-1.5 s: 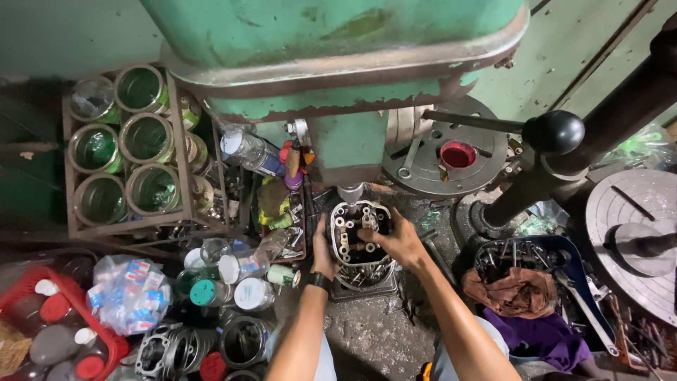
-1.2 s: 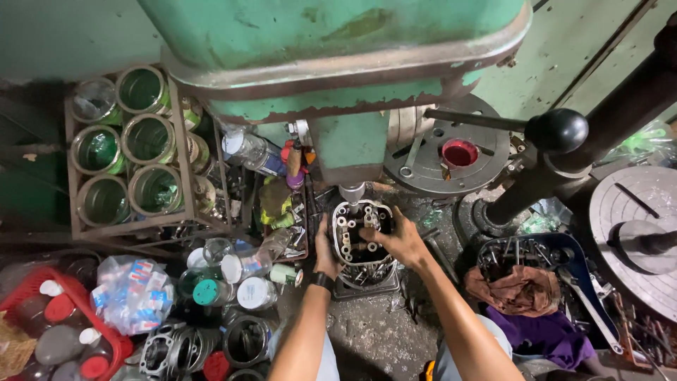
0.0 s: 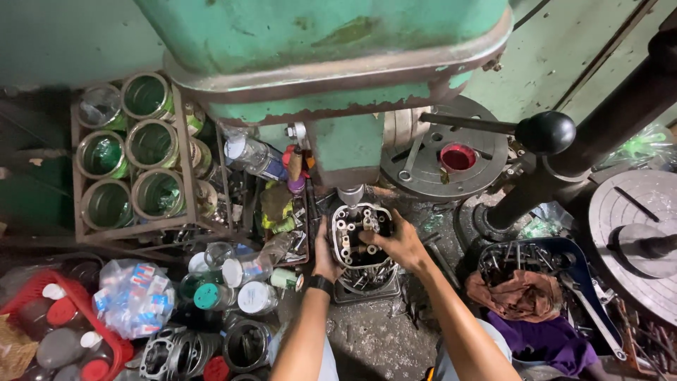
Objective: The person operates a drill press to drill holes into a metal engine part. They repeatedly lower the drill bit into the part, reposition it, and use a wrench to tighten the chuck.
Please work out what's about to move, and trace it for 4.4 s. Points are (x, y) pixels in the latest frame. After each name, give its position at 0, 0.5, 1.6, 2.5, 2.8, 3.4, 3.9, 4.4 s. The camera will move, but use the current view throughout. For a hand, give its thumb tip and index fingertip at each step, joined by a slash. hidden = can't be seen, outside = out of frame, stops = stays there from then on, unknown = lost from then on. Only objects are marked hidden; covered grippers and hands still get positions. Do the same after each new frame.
left hand: (323, 217)/(348, 215) (322, 219)/(346, 217) (320, 220)/(331, 218) (452, 178)/(454, 168) (452, 174)/(451, 169) (465, 178)/(466, 166) (290, 228)/(303, 222) (329, 221)/(352, 219)
right hand: (363, 237)/(378, 213) (362, 236)/(385, 208) (365, 235)/(382, 206) (377, 242)/(376, 226) (371, 244)/(371, 226) (365, 246)/(370, 225) (366, 241)/(372, 204) (369, 240)/(381, 217)

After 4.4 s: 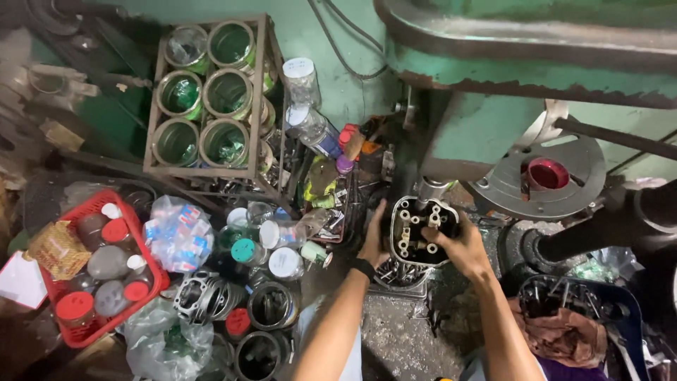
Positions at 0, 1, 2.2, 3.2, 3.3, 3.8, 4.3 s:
left hand: (384, 203)/(407, 207) (379, 201)/(403, 205) (377, 198)/(398, 198) (374, 202)/(394, 203) stops

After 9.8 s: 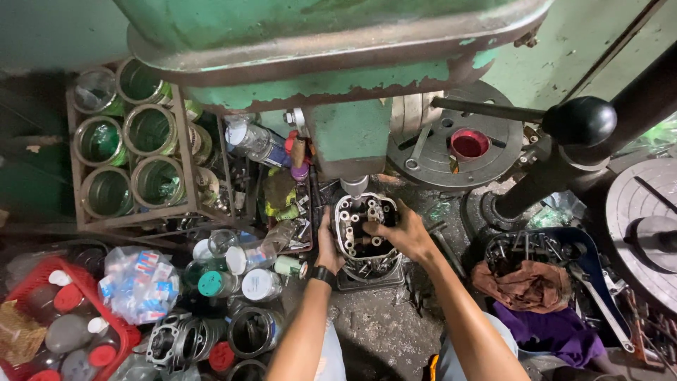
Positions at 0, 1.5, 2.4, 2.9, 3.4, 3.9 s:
left hand: (326, 208)/(352, 206) (327, 208)/(348, 206) (328, 208)/(347, 207) (328, 209)/(347, 207) (324, 232)/(325, 228) (460, 173)/(462, 157)
right hand: (367, 227)/(381, 203) (366, 229)/(382, 199) (367, 229)/(383, 198) (369, 229)/(383, 198) (365, 231)/(388, 199) (375, 232)/(377, 220)

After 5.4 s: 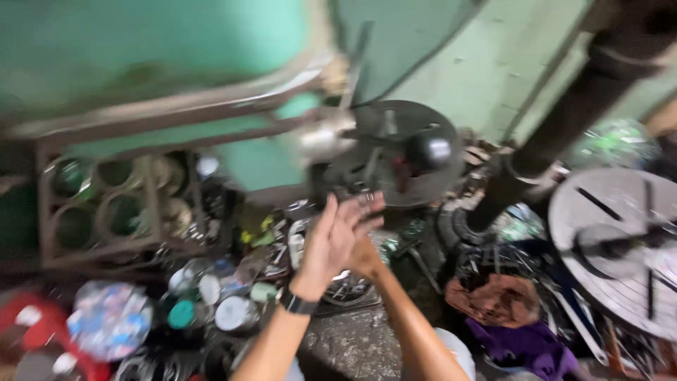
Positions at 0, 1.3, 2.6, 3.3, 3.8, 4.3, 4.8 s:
metal engine cylinder head: (315, 243) (330, 246) (327, 247) (322, 246) (321, 246) (319, 248) (325, 246)
left hand: (329, 198)/(370, 196) (291, 226)/(323, 227) (290, 229)/(315, 231) (413, 186)/(413, 173) (410, 179)/(411, 166) (310, 222)/(355, 212) (289, 230)/(303, 229)
right hand: (328, 254)/(333, 229) (325, 249)/(337, 224) (322, 251)/(345, 221) (335, 250)/(337, 232) (335, 253)/(337, 237) (343, 256)/(343, 232) (320, 249)/(338, 220)

